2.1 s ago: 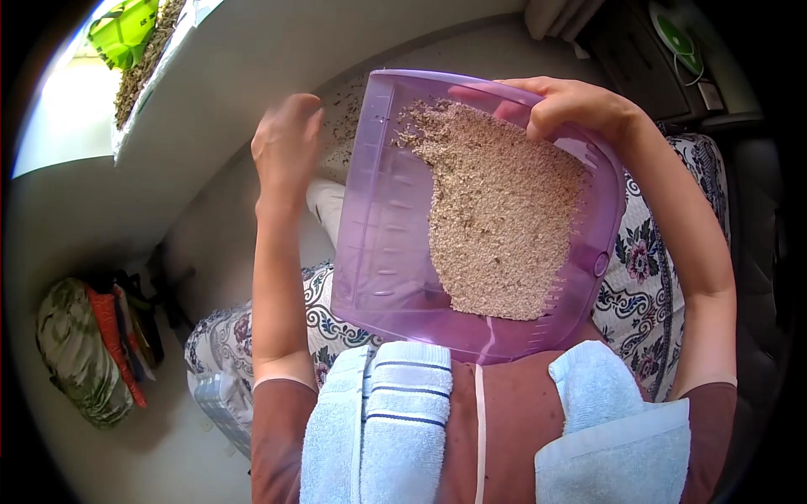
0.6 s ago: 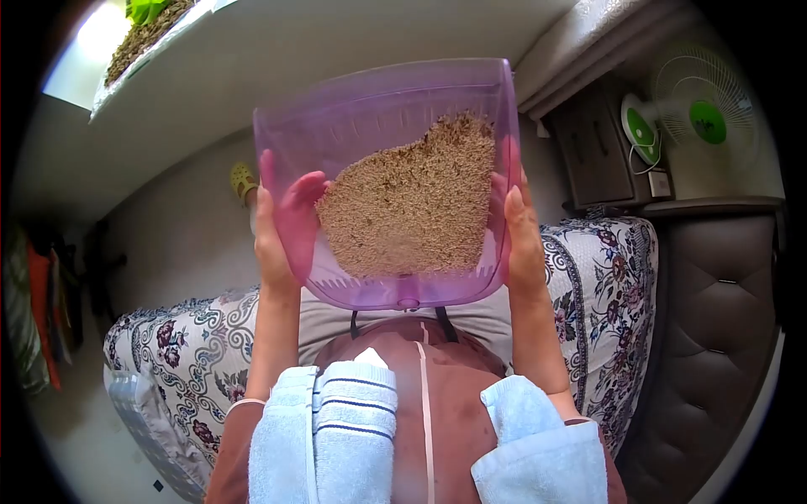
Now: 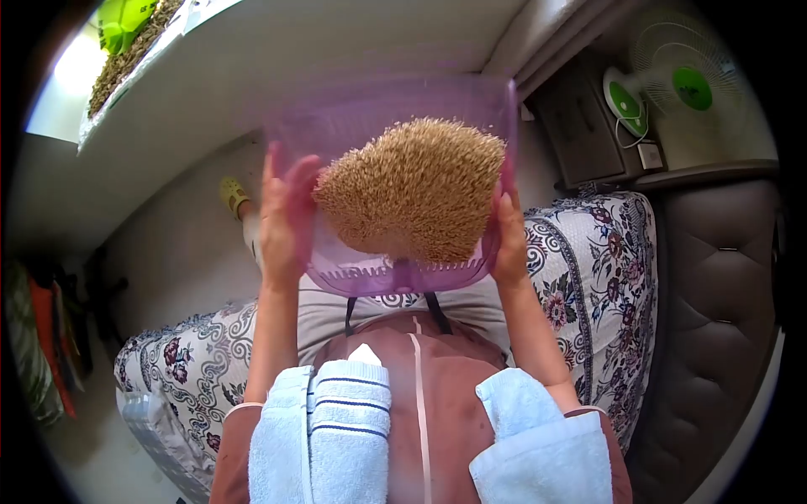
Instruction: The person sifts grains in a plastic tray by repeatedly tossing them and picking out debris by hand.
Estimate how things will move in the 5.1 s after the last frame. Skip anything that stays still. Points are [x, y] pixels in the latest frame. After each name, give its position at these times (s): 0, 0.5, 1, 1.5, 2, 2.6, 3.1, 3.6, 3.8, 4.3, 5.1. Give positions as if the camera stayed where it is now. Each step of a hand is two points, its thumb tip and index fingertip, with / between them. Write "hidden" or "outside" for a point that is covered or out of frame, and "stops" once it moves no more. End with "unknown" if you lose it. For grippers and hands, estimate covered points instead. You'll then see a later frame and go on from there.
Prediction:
translucent purple plastic tray of grains: [397, 186] [401, 179] [401, 175] [408, 192] [401, 226] [395, 205] [403, 193] [405, 180] [401, 217] [402, 218] [409, 187]
left hand: [271, 181]/[281, 145] [260, 180]/[277, 140] [258, 185]/[271, 136] [262, 180]/[285, 135] [303, 188]/[311, 161] [270, 197]/[282, 160] [273, 180]/[286, 143] [268, 180]/[287, 139] [296, 189]/[310, 160] [290, 197]/[304, 164] [274, 178]/[286, 137]
right hand: [506, 195]/[496, 163] [520, 206]/[511, 164] [526, 212]/[522, 167] [541, 214]/[524, 169] [491, 222]/[477, 197] [507, 220]/[490, 185] [528, 211]/[519, 171] [532, 207]/[523, 168] [503, 213]/[491, 183] [512, 222]/[500, 189] [528, 210]/[518, 174]

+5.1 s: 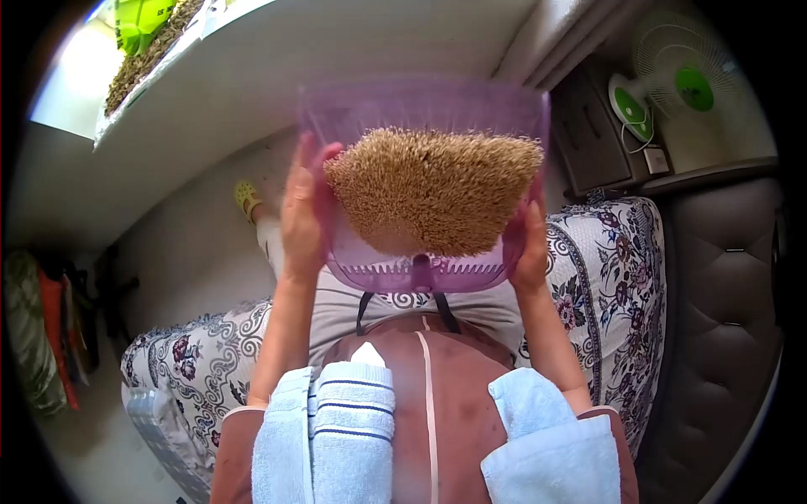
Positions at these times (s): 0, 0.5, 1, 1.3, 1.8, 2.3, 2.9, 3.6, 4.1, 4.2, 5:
translucent purple plastic tray of grains: [424, 184] [430, 179] [426, 188] [422, 237] [422, 229] [419, 218] [417, 183] [429, 200] [427, 187] [426, 206] [417, 225]
left hand: [297, 171]/[307, 135] [300, 172]/[314, 134] [295, 174]/[313, 137] [321, 200]/[334, 178] [317, 202]/[329, 177] [313, 188]/[325, 161] [284, 186]/[296, 149] [315, 179]/[327, 150] [305, 163]/[321, 128] [317, 181]/[329, 153] [323, 192]/[327, 168]
right hand: [536, 207]/[526, 174] [548, 213]/[538, 176] [550, 212]/[537, 174] [519, 230]/[509, 202] [520, 233]/[508, 203] [523, 222]/[512, 192] [540, 211]/[530, 172] [533, 223]/[529, 189] [537, 212]/[533, 177] [524, 222]/[519, 191] [505, 227]/[495, 203]

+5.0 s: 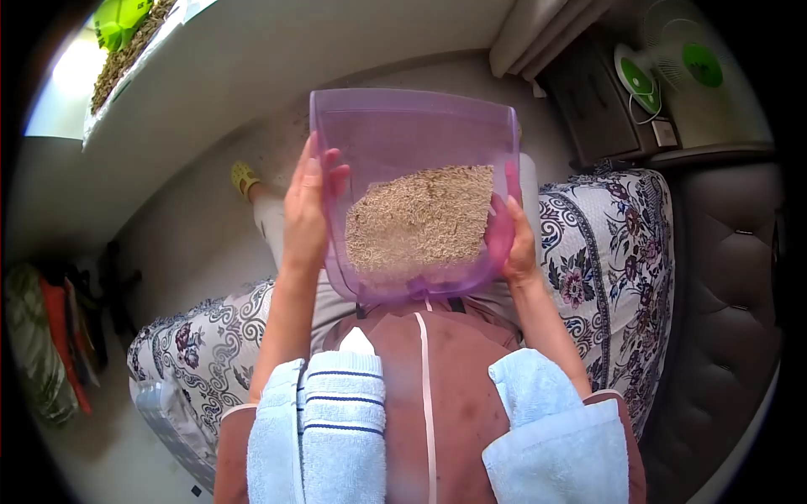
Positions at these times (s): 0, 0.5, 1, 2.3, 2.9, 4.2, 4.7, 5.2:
translucent purple plastic tray of grains: [416, 195] [404, 146] [417, 141] [428, 196] [424, 202] [424, 195] [427, 165] [413, 129]
left hand: [312, 164]/[316, 139] [268, 151]/[277, 118] [276, 143]/[288, 112] [313, 159]/[322, 134] [317, 166]/[329, 144] [304, 150]/[316, 126] [283, 143]/[295, 112] [264, 137]/[280, 103]
right hand: [512, 196]/[500, 171] [534, 144]/[512, 115] [546, 155]/[538, 113] [530, 196]/[520, 162] [524, 188]/[511, 159] [540, 173]/[525, 139] [543, 165]/[536, 128] [540, 150]/[530, 101]

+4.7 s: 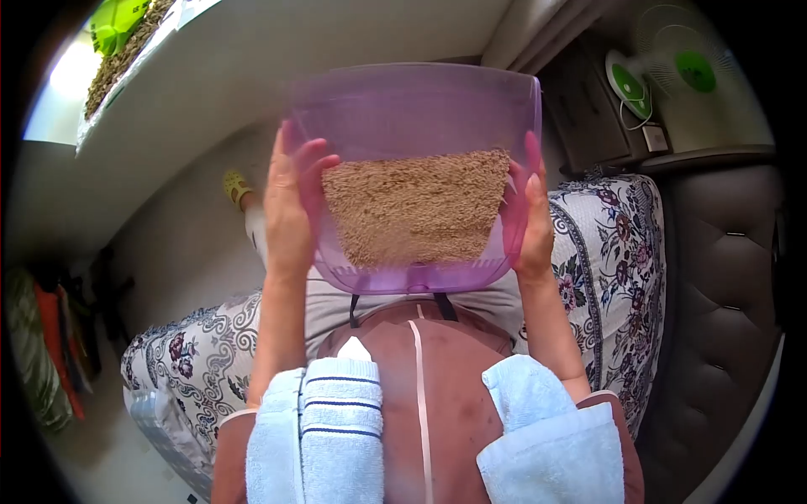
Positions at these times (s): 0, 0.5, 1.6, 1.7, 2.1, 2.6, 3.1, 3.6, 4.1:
translucent purple plastic tray of grains: [419, 179] [405, 143] [420, 163] [419, 195] [416, 163] [406, 184] [402, 194] [407, 203] [408, 209]
left hand: [276, 157]/[288, 125] [257, 151]/[273, 116] [272, 173]/[285, 137] [298, 172]/[306, 143] [259, 181]/[272, 143] [275, 195]/[284, 163] [272, 185]/[284, 156] [291, 188]/[302, 163] [298, 186]/[304, 161]
right hand: [533, 177]/[527, 140] [530, 163]/[521, 113] [546, 163]/[531, 121] [529, 183]/[515, 152] [543, 160]/[526, 116] [518, 168]/[505, 126] [517, 164]/[500, 127] [509, 175]/[496, 143] [510, 188]/[494, 160]

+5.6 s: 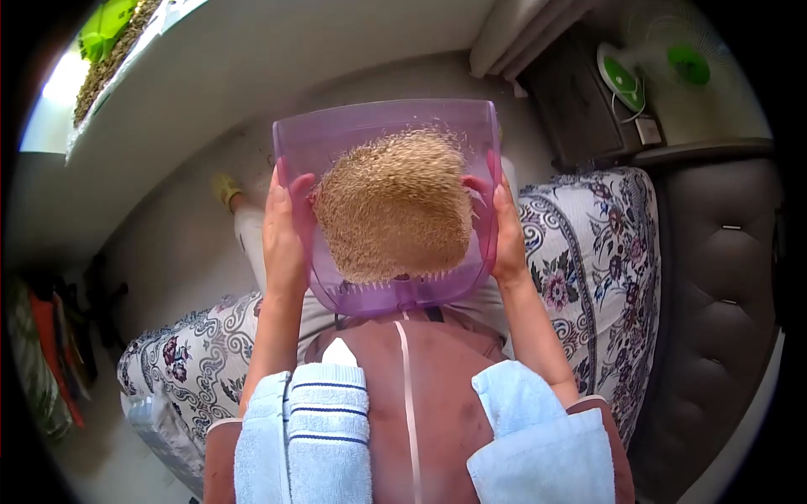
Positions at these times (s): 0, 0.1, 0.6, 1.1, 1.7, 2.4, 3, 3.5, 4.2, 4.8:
translucent purple plastic tray of grains: [391, 205] [392, 212] [387, 212] [391, 215] [381, 214] [437, 193] [347, 174] [339, 189] [327, 133] [357, 159]
left hand: [272, 190]/[281, 162] [279, 193]/[287, 168] [277, 195]/[283, 167] [277, 192]/[285, 167] [275, 191]/[280, 167] [351, 167]/[351, 149] [258, 153]/[269, 138] [249, 180]/[259, 162] [201, 159]/[216, 126] [227, 172]/[242, 137]
right hand: [499, 186]/[481, 157] [495, 189]/[477, 162] [491, 191]/[474, 163] [498, 188]/[483, 158] [482, 193]/[467, 166] [532, 166]/[519, 145] [437, 146]/[434, 125] [422, 142]/[411, 122] [459, 130]/[448, 97] [490, 156]/[476, 119]

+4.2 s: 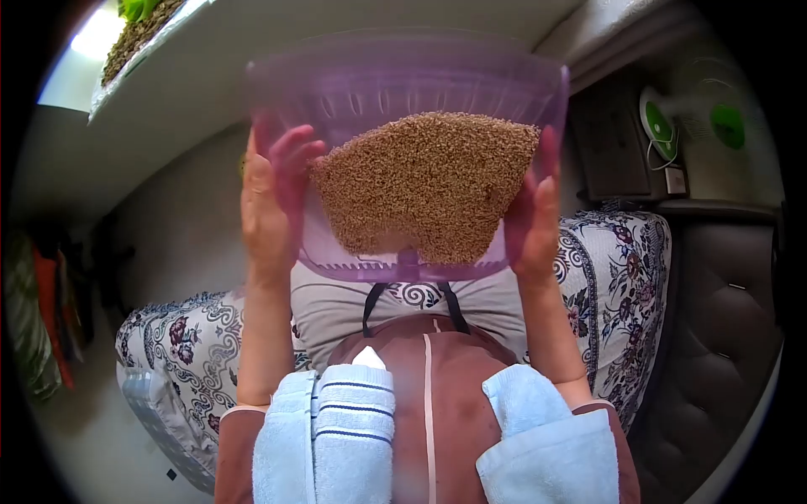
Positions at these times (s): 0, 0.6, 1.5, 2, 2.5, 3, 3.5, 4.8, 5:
translucent purple plastic tray of grains: [409, 157] [436, 192] [433, 222] [439, 227] [431, 229] [423, 220] [439, 228] [438, 220] [444, 217]
left hand: [265, 156]/[281, 120] [294, 177]/[309, 138] [306, 189]/[320, 158] [324, 189]/[333, 164] [325, 195]/[334, 172] [316, 192]/[322, 166] [335, 199]/[339, 169] [427, 204]/[425, 196] [437, 207]/[445, 193]
right hand: [532, 180]/[523, 141] [555, 211]/[545, 170] [543, 202]/[527, 167] [540, 207]/[530, 178] [530, 211]/[518, 183] [525, 207]/[516, 177] [538, 221]/[525, 191] [509, 230]/[519, 191] [513, 228]/[521, 191]

